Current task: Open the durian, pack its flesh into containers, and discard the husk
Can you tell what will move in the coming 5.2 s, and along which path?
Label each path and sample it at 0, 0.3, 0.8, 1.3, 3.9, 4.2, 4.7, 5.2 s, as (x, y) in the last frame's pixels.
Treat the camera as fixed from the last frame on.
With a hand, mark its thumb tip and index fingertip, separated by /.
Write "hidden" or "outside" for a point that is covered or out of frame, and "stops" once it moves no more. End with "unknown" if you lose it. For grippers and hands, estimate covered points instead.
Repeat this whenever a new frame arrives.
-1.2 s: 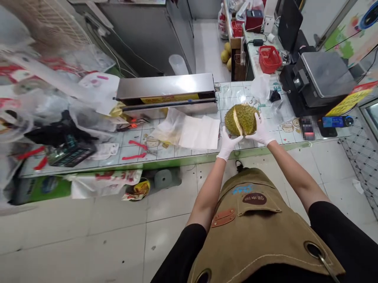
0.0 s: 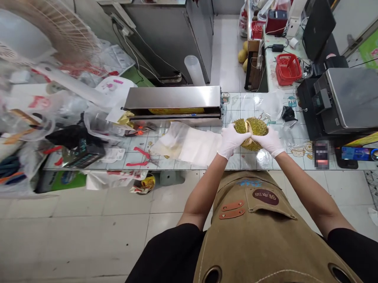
larger durian half: (255, 133) (255, 129) (258, 129) (259, 128) (262, 133) stops
right hand: (250, 137)/(258, 129) (253, 130)/(258, 123) (258, 129)/(261, 123) (264, 128)/(266, 123) (276, 141)/(274, 140) (284, 144)/(285, 142) (303, 142)/(304, 142) (272, 135)/(274, 126)

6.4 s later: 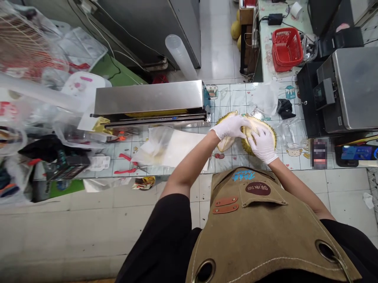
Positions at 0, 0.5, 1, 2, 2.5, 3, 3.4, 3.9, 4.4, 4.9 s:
larger durian half: (258, 135) (258, 138) (257, 139) (258, 139) (258, 142) (257, 143) (258, 144) (258, 144) (257, 144) (260, 143)
left hand: (248, 135)/(250, 129) (249, 135)/(248, 129) (250, 136)/(249, 131) (253, 145)/(254, 139) (259, 152)/(261, 148) (257, 150)/(262, 148) (259, 151)/(259, 152) (265, 152)/(266, 150) (255, 146)/(258, 143) (259, 138)/(260, 133)
right hand: (249, 137)/(249, 133) (249, 141)/(249, 134) (249, 144)/(250, 135) (260, 150)/(254, 136) (260, 155)/(255, 143) (261, 155)/(256, 145) (263, 156)/(258, 144) (265, 156)/(260, 143) (265, 148)/(263, 146) (270, 140)/(268, 140)

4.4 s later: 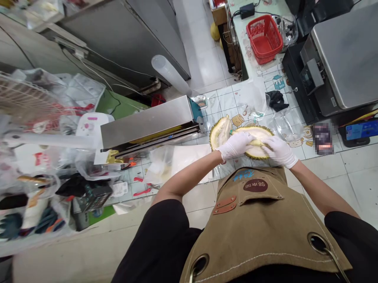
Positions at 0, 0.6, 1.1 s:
left hand: (252, 145)/(255, 141) (252, 138)/(253, 132) (259, 139)/(263, 133)
right hand: (262, 146)/(260, 143) (263, 138)/(263, 137) (260, 140)/(259, 136)

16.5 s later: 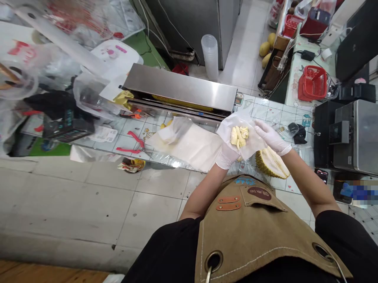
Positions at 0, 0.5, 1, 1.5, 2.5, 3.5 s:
larger durian half: (272, 162) (272, 162) (272, 162) (273, 157) (268, 152) (266, 150)
thin translucent plastic bag: (240, 135) (282, 127) (277, 124) (281, 124) stops
right hand: (254, 125)/(250, 120) (281, 129)/(282, 120) (278, 126)/(280, 121) (258, 153)/(254, 145) (284, 160)/(287, 163) (274, 169)/(277, 166)

